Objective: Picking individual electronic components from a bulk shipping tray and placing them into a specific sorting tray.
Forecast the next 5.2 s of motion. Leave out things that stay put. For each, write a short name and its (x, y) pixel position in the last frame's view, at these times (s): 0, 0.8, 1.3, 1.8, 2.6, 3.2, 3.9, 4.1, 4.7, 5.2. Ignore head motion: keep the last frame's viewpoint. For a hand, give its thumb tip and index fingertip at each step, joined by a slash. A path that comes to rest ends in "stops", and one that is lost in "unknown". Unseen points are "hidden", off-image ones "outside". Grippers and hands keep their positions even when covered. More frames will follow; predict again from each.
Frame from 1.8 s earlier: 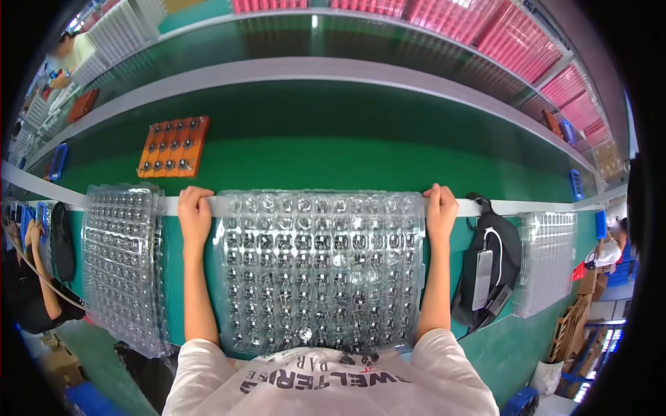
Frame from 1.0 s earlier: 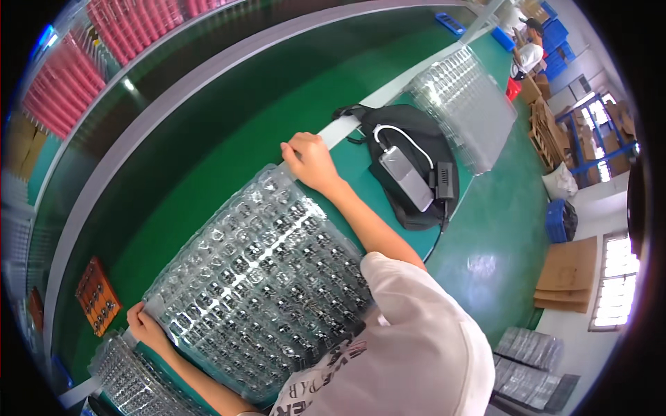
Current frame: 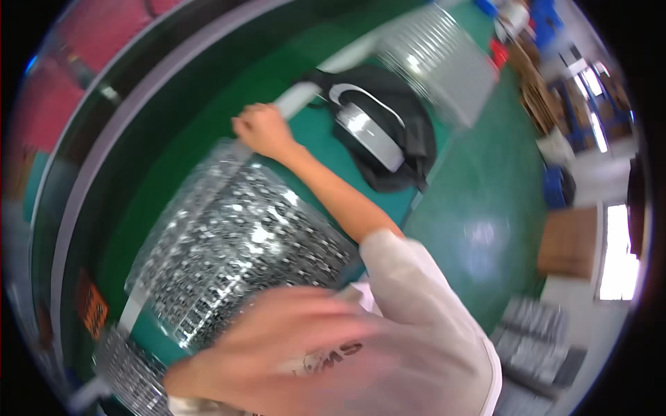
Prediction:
left hand: (339, 361)/(340, 339) (435, 337)/(423, 318) (413, 287)/(395, 257) (471, 264)/(459, 222) (117, 297)/(118, 290) stops
right hand: (234, 124)/(244, 130) (254, 102)/(263, 110) (251, 102)/(260, 108) (250, 104)/(260, 111) (246, 127)/(255, 132) (232, 122)/(243, 130) (235, 125)/(245, 134) stops

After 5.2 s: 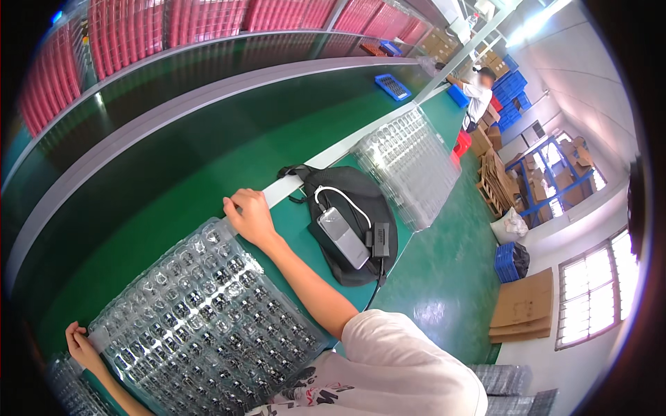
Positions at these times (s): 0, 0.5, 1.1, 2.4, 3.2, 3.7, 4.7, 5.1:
right hand: (226, 202)/(232, 212) (223, 205)/(221, 196) (223, 204)/(226, 190) (231, 201)/(234, 197) (232, 203)/(234, 199) stops

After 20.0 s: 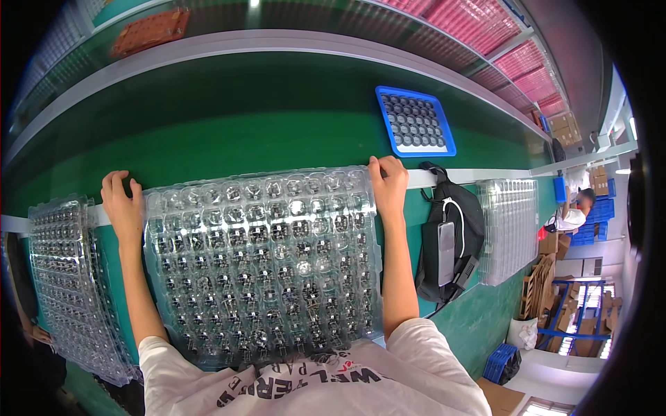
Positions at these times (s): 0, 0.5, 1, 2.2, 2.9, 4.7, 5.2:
blue plastic tray of components: (415, 123) (415, 123) (415, 123) (364, 115) (361, 121) (338, 126) (340, 127)
left hand: (131, 180)/(127, 177) (132, 180)/(129, 175) (133, 180)/(128, 172) (140, 180)/(132, 170) (145, 177)/(139, 170) stops
right hand: (372, 159)/(375, 168) (372, 158)/(376, 167) (372, 158)/(376, 167) (392, 155)/(391, 156) (393, 150)/(395, 144) (389, 151)/(388, 145) (390, 152)/(389, 146)

